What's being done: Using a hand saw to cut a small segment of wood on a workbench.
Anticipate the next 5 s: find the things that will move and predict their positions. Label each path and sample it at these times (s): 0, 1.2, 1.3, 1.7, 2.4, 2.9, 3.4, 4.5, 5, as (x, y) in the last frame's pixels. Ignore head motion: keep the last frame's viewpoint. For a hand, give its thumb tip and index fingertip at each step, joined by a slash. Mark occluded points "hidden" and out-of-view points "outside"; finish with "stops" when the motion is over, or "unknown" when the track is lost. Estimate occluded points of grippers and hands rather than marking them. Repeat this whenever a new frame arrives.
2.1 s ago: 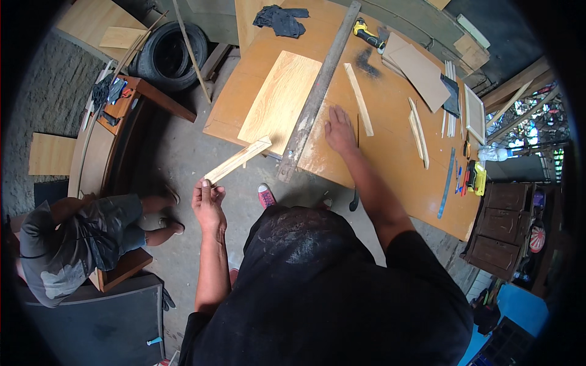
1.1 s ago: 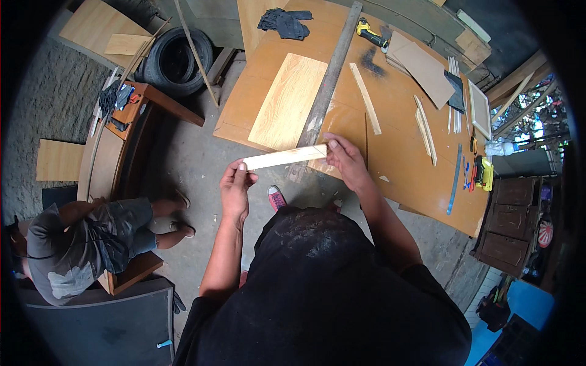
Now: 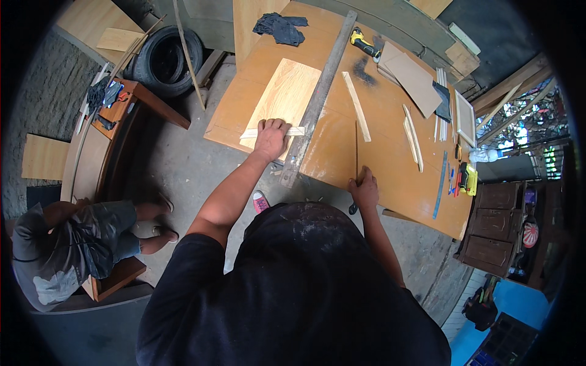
hand saw with black handle: (356, 167) (323, 160) (323, 161) (321, 166) (318, 169) (317, 169) (317, 170) (313, 158) (313, 158)
left hand: (287, 138)/(290, 124) (291, 144)/(294, 132) (291, 144)/(294, 132) (289, 147)/(293, 136) stops
right hand: (352, 181)/(366, 168) (328, 195)/(327, 175) (326, 195)/(325, 176) (327, 197)/(326, 178) (322, 199)/(321, 181) (322, 201)/(320, 183) (324, 202)/(321, 183) (320, 191)/(318, 173) (319, 192)/(316, 174)

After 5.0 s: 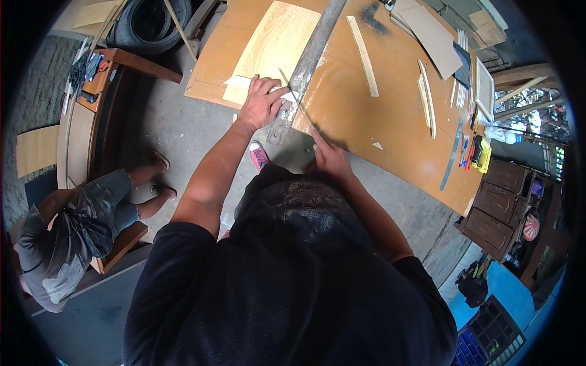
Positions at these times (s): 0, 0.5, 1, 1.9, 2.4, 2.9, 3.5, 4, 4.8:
hand saw with black handle: (306, 116) (308, 120) (311, 126) (308, 126) (310, 124) (309, 122) (299, 105) (301, 109) (310, 128)

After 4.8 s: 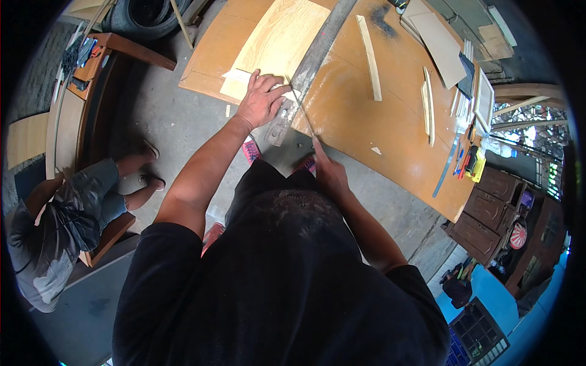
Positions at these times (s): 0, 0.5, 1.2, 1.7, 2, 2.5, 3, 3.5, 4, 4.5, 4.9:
short pale wood strip: (260, 84) (259, 83) (262, 86) (268, 95) stops
hand saw with black handle: (309, 126) (301, 108) (302, 109) (301, 119) (300, 123) (304, 146) (300, 121) (300, 120) (298, 116) (299, 114) (302, 126)
left hand: (281, 99)/(290, 89) (280, 97)/(288, 86) (281, 100)/(285, 86) (279, 108)/(285, 92) (279, 114)/(285, 97) stops
right hand: (315, 159)/(314, 137) (309, 142)/(308, 120) (309, 140)/(308, 119) (307, 153)/(307, 131) (305, 156)/(305, 134) (312, 178)/(311, 156) (305, 151)/(305, 130) (305, 154)/(305, 134) (304, 149)/(304, 127) (305, 149)/(304, 128) (308, 159)/(307, 140)

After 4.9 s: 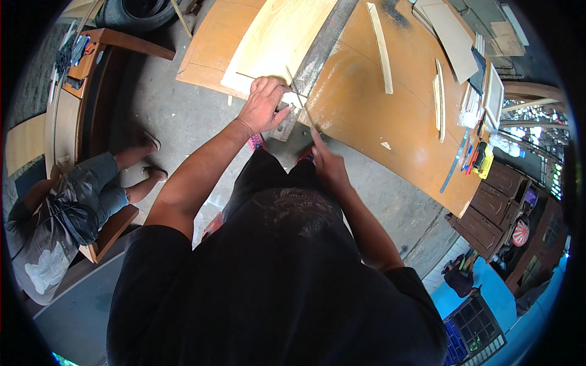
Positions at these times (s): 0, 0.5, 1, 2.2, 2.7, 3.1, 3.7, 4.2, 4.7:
short pale wood strip: (269, 89) (270, 89) (270, 89) (268, 89) (268, 90) (268, 89) (284, 92) stops
hand saw with black handle: (309, 118) (306, 111) (305, 108) (313, 138) (317, 150) (316, 145) (317, 113) (318, 115) (322, 121)
left hand: (288, 109)/(290, 90) (287, 108)/(289, 89) (288, 109)/(289, 88) (286, 109)/(287, 89) (287, 110)/(287, 90) (286, 110)/(286, 90) (289, 103)/(296, 89) (291, 90)/(287, 86) (293, 87)/(286, 84)
right hand: (315, 153)/(314, 133) (313, 148)/(312, 126) (312, 147)/(312, 126) (319, 165)/(319, 145) (320, 176)/(321, 156) (320, 172)/(320, 153) (321, 145)/(321, 125) (325, 149)/(323, 129) (329, 155)/(326, 135)

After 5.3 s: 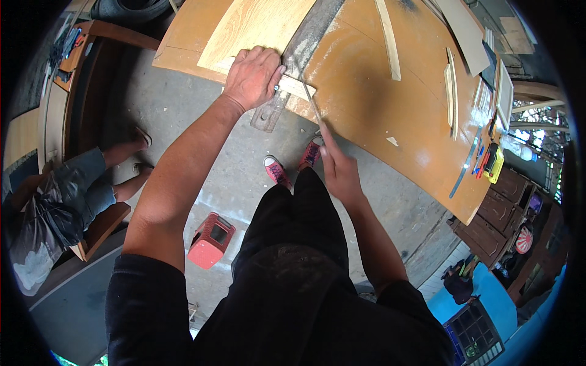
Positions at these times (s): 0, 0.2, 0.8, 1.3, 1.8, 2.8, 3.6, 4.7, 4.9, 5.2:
hand saw with black handle: (317, 112) (324, 146) (315, 116) (312, 106) (312, 106) (318, 116) (323, 156) (312, 105) (320, 141) (311, 100)
left hand: (281, 69)/(275, 64) (278, 70)/(271, 63) (281, 69)/(274, 64) (280, 68)/(275, 62) (287, 95)/(282, 71) (290, 98)/(286, 74) (287, 97)/(283, 73) (290, 97)/(287, 72) stops
right hand: (325, 156)/(324, 131) (330, 177)/(332, 153) (324, 162)/(324, 138) (320, 153)/(320, 129) (321, 146)/(319, 125) (325, 155)/(324, 133) (326, 185)/(327, 164) (320, 150)/(320, 127) (326, 175)/(327, 153) (319, 144)/(318, 121)

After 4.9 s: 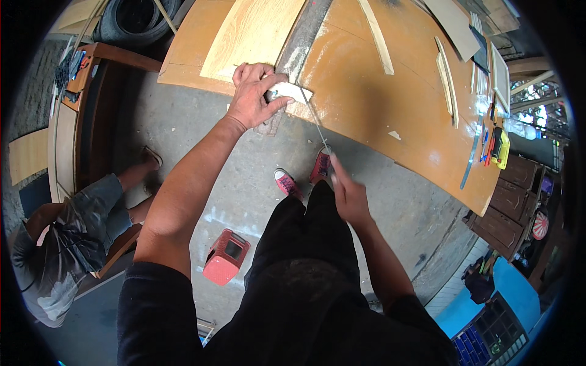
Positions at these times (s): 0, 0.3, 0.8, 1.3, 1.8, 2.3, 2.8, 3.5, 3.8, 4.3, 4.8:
short pale wood strip: (272, 86) (276, 84) (272, 83) (268, 85) (266, 84) (270, 82) (275, 84) (275, 86) (274, 86) (287, 89) (286, 89)
hand saw with black handle: (325, 143) (313, 104) (312, 121) (307, 115) (309, 121) (311, 116) (308, 96) (312, 110) (324, 147) (337, 158) (332, 152)
left hand: (290, 102)/(286, 79) (292, 103)/(289, 81) (289, 104)/(286, 82) (284, 101)/(278, 80) (282, 99)/(277, 79) (287, 99)/(282, 78) (291, 103)/(286, 81) (290, 105)/(287, 84) (288, 103)/(285, 81) (301, 106)/(304, 87) (298, 107)/(300, 87)
right hand: (334, 176)/(334, 155) (324, 146)/(321, 124) (321, 158)/(319, 134) (318, 156)/(316, 132) (315, 158)/(317, 133) (322, 156)/(319, 133) (317, 137)/(316, 114) (323, 153)/(322, 130) (335, 181)/(334, 158) (341, 190)/(344, 165) (334, 187)/(338, 164)

